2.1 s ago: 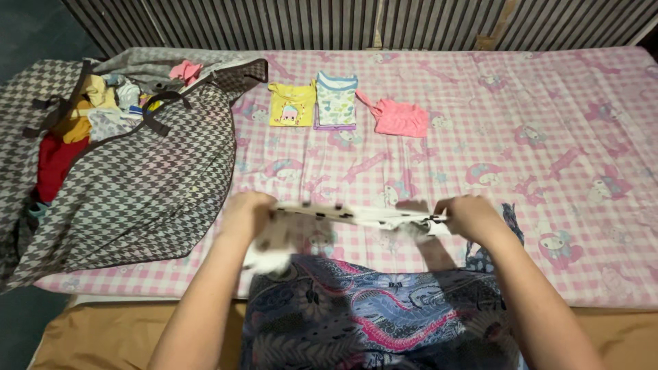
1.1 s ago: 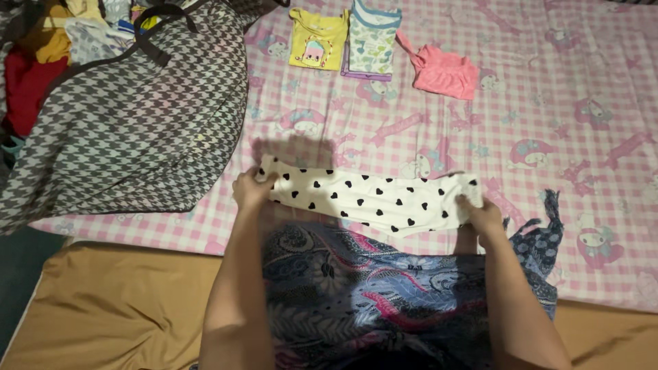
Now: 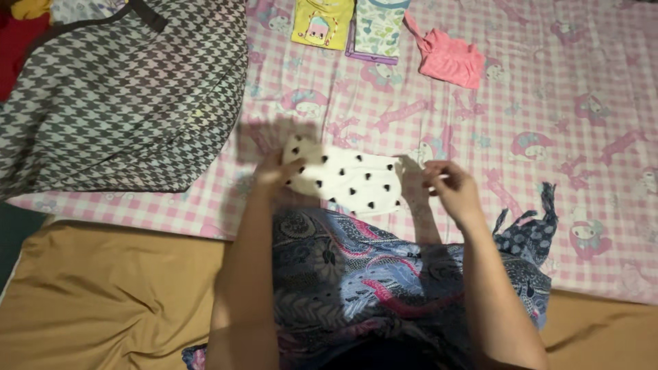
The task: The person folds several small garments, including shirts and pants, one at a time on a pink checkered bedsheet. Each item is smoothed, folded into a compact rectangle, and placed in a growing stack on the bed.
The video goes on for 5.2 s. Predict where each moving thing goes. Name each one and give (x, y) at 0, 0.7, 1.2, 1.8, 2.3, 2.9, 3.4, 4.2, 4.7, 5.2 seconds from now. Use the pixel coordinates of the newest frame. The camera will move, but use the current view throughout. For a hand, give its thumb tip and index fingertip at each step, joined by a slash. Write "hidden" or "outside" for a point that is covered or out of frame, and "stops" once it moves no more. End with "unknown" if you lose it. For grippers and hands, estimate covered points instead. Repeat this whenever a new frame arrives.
white pants with black hearts: (344, 179) (334, 184) (331, 180) (332, 181) (341, 188) (508, 145) (591, 27) (518, 74) stops
houndstooth laundry bag: (123, 92) (123, 92) (123, 92) (123, 92) (123, 92) (123, 92) (123, 92) (123, 92) (123, 92) (94, 88)
left hand: (305, 163)/(296, 155) (404, 168)/(397, 163) (406, 155)/(396, 153) (345, 197)/(351, 175) (300, 173)/(284, 148) (427, 177)/(414, 154) (465, 196)/(458, 158) (462, 195)/(455, 159) (267, 110)/(265, 98) (155, 67)/(136, 61)
right hand: (427, 176)/(425, 168) (394, 213)/(400, 214) (395, 218)/(401, 215) (360, 189)/(364, 167) (375, 189)/(405, 174) (543, 135)/(525, 124) (598, 29)/(604, 22) (499, 122)/(494, 123) (351, 169)/(343, 147) (327, 158)/(322, 142)

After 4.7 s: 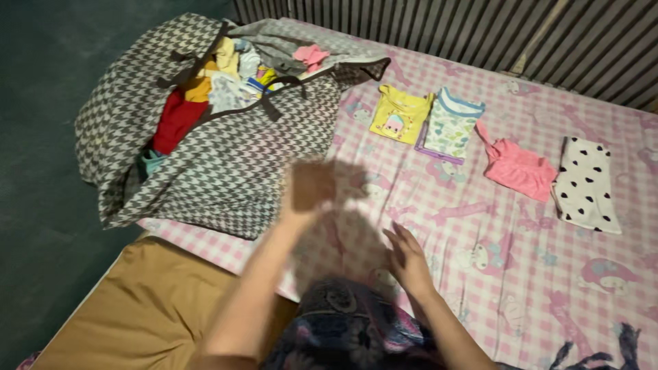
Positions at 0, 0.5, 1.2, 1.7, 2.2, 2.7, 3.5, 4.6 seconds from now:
gray patterned pants: hidden (212, 129) (448, 197) (511, 358) (470, 303) (458, 291) (510, 348) (528, 301)
houndstooth laundry bag: (211, 139) (206, 135) (263, 174) stops
left hand: (326, 183)/(327, 173) (247, 125)/(234, 118) (408, 228)/(389, 197) (489, 367)/(475, 329) (365, 250)/(370, 243) (382, 245)/(384, 238) outside/(575, 310) (471, 209)/(468, 181)
right hand: (390, 253)/(386, 230) (368, 239)/(367, 223) (484, 274)/(450, 247) (537, 350)/(506, 326) (604, 359)/(595, 352) (553, 328)/(563, 329) (603, 343)/(597, 307) outside

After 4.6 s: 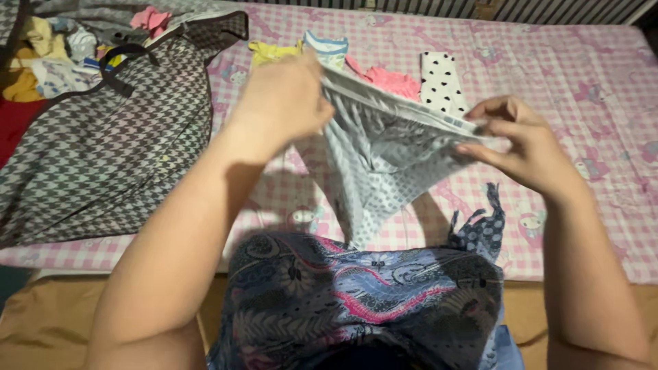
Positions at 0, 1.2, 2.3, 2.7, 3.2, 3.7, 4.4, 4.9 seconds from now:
gray patterned pants: (380, 154) (354, 197) (372, 194) (413, 187) (321, 192) (323, 197) (327, 183) (323, 181)
left hand: (318, 100)/(308, 79) (283, 187)/(284, 185) (314, 187)/(305, 170) (344, 143)/(337, 137) (251, 183)/(233, 167) (258, 175)/(243, 162) (317, 140)/(315, 142) (310, 141)/(306, 136)
right hand: (467, 151)/(481, 134) (334, 250)/(325, 241) (423, 190)/(423, 183) (472, 153)/(482, 143) (401, 197)/(407, 194) (387, 191)/(394, 181) (395, 168)/(397, 165) (390, 168)/(398, 161)

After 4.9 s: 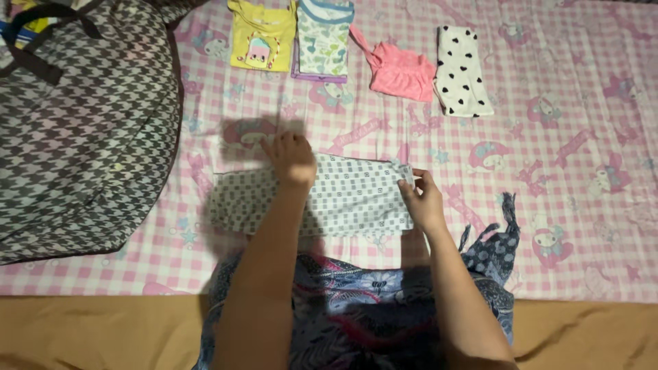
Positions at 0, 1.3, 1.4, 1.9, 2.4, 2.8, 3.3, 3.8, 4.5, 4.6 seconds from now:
gray patterned pants: (319, 197) (311, 197) (298, 197) (252, 196) (264, 203) (245, 203) (251, 209) (357, 157) (387, 222) (439, 205)
left hand: (304, 148)/(298, 142) (254, 189)/(243, 172) (245, 171)/(268, 171) (219, 203)/(214, 181) (264, 168)/(254, 155) (294, 144)/(284, 140) (300, 178)/(288, 166) (346, 192)/(315, 174) (399, 256)/(393, 249) (434, 249)/(426, 230)
right hand: (398, 186)/(408, 175) (384, 201)/(392, 187) (351, 201)/(357, 177) (339, 199)/(336, 194) (291, 220)/(306, 223) (298, 223)/(309, 221) (303, 222)/(309, 223) (405, 225)/(405, 213) (415, 233)/(392, 237) (468, 204)/(448, 202)

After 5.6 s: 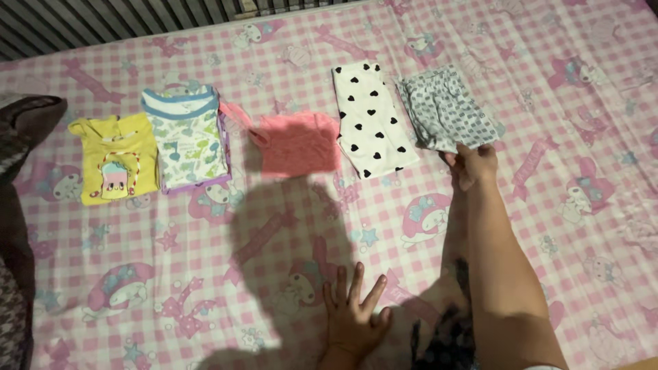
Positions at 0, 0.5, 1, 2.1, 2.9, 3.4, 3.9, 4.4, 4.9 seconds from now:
houndstooth laundry bag: (14, 226) (14, 226) (14, 226) (14, 226) (14, 226) outside outside stops
left hand: (388, 308)/(383, 277) (410, 219)/(400, 212) (422, 148)/(410, 148) (426, 217)/(427, 199) outside outside outside outside outside
right hand: (460, 143)/(473, 139) (481, 143)/(491, 144) (483, 140)/(490, 143) (410, 157)/(423, 134) outside outside outside outside outside

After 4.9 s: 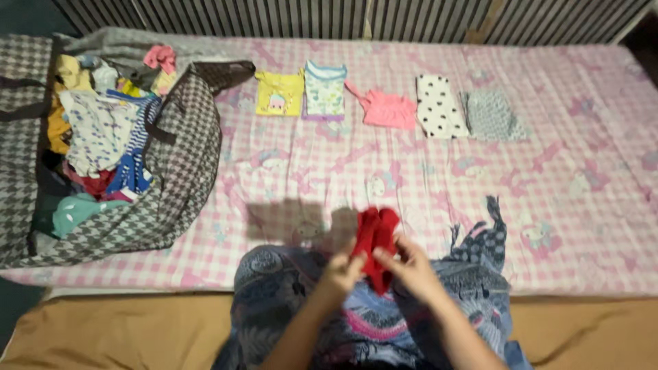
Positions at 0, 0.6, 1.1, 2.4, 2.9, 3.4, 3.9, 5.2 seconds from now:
red pants: (376, 245) (393, 219) (424, 250) (395, 179) (404, 194) (377, 178) (419, 195) (365, 171)
left hand: (363, 251)/(366, 237) (346, 212)/(361, 207) (394, 237)/(398, 215) (333, 146)/(353, 123) (354, 193)/(353, 185) (317, 160)/(299, 145) (340, 154)/(333, 127) (369, 106)/(359, 89)
right hand: (381, 255)/(381, 243) (393, 235)/(398, 221) (445, 219)/(437, 217) (474, 151)/(448, 133) (467, 137)/(465, 129) (466, 167)/(464, 160) (523, 149)/(531, 144) (392, 240)/(394, 233)

